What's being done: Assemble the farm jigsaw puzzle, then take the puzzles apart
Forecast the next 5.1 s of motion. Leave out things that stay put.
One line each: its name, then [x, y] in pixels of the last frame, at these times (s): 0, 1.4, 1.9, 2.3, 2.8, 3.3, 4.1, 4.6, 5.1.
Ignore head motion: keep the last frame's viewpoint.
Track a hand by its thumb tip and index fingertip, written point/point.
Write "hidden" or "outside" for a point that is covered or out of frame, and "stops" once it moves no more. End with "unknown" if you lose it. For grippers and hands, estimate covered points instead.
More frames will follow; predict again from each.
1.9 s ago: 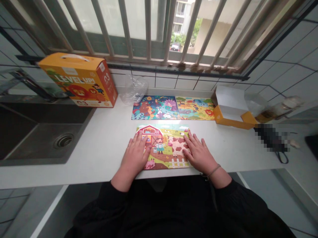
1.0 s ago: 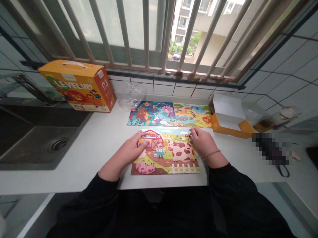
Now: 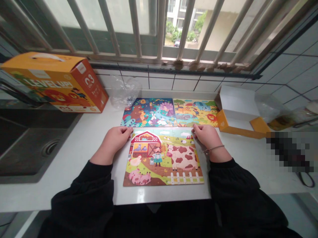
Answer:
left hand: [133, 129]/[130, 138] [142, 136]/[142, 137] [147, 138]/[148, 134] [148, 137]/[148, 134] [142, 137]/[148, 134] [147, 137]/[149, 133] [148, 137]/[150, 134] [147, 137]/[149, 133] [122, 127]/[122, 133]

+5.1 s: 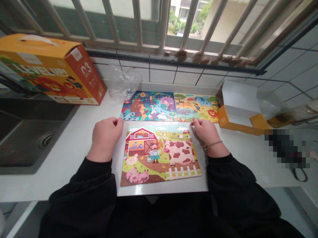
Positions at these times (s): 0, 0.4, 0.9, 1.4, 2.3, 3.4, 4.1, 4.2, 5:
left hand: [120, 120]/[120, 127] [125, 123]/[125, 132] [126, 123]/[125, 131] [126, 122]/[125, 131] [128, 122]/[125, 131] [135, 126]/[132, 128] stops
right hand: [194, 120]/[191, 127] [192, 120]/[190, 130] [192, 121]/[190, 131] [192, 121]/[190, 130] [191, 119]/[191, 128] [188, 122]/[191, 128] [182, 131]/[184, 127] [182, 131]/[183, 128] [183, 130]/[182, 131]

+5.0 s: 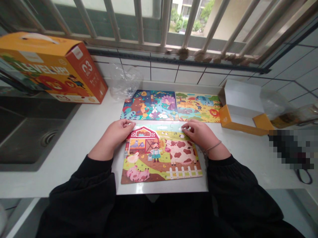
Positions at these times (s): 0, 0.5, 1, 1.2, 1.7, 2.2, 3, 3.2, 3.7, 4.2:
left hand: [137, 125]/[133, 128] [137, 125]/[133, 128] [136, 125]/[133, 128] [136, 126]/[133, 128] [137, 126]/[134, 128] [137, 126]/[133, 128] [138, 126]/[135, 127] [141, 127]/[137, 126] [147, 129]/[141, 124] [147, 128]/[143, 125]

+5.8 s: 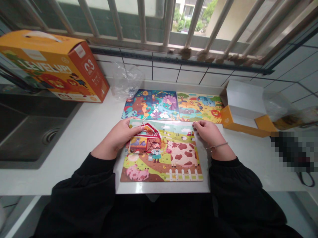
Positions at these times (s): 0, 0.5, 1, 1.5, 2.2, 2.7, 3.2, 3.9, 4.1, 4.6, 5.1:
farm jigsaw puzzle: [161, 150] [159, 148] [159, 147] [159, 146] [158, 144] [156, 143] [157, 143] [159, 143] [158, 142] [158, 145] [160, 151]
left hand: [149, 128]/[146, 126] [148, 127]/[143, 121] [145, 125]/[140, 121] [143, 124]/[137, 120] [141, 122]/[132, 119] [140, 121]/[131, 117] [142, 117]/[136, 114] [149, 120]/[144, 117] [147, 118]/[141, 116] [149, 122]/[145, 115] [157, 129]/[154, 124]
right hand: [192, 122]/[195, 130] [190, 121]/[191, 122] [190, 121]/[188, 124] [190, 121]/[188, 123] [184, 130]/[182, 128] [184, 131]/[186, 129] [182, 128]/[183, 125] [185, 124]/[186, 123] [185, 124]/[187, 123] [184, 125]/[187, 126] [171, 124]/[175, 129]

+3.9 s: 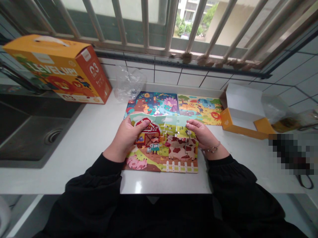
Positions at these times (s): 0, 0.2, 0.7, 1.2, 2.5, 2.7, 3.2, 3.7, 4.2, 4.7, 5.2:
farm jigsaw puzzle: [160, 143] [160, 143] [160, 145] [162, 152] [161, 155] [161, 156] [162, 155] [161, 155] [163, 150] [169, 145] [172, 134]
left hand: [151, 122]/[146, 118] [149, 119]/[144, 117] [151, 123]/[147, 117] [159, 130]/[156, 125] [157, 126]/[156, 122] [160, 128]/[157, 122] [162, 134]/[162, 128] [154, 122]/[152, 117] [151, 119]/[148, 114] [160, 131]/[155, 116] [150, 118]/[143, 116]
right hand: [186, 126]/[187, 125] [186, 125]/[188, 124] [185, 126]/[187, 127] [172, 125]/[176, 130] [167, 133]/[169, 130] [168, 132]/[172, 132] [168, 130]/[170, 130] [168, 132]/[170, 131] [173, 125]/[175, 124] [187, 118]/[188, 116] unknown

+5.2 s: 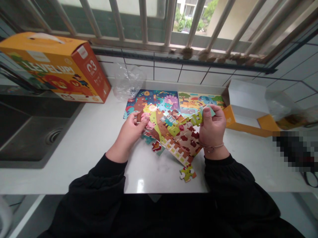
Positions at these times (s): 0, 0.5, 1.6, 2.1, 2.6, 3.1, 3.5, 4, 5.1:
farm jigsaw puzzle: [172, 133] [166, 128] [166, 121] [172, 123] [163, 124] [167, 127] [166, 134] [165, 136] [163, 137]
left hand: [149, 117]/[143, 115] [149, 117]/[145, 117] [153, 119]/[150, 117] [157, 124]/[156, 119] [158, 122]/[157, 121] [159, 123]/[157, 119] [159, 125]/[154, 121] [171, 135]/[169, 128] [161, 137]/[157, 126]

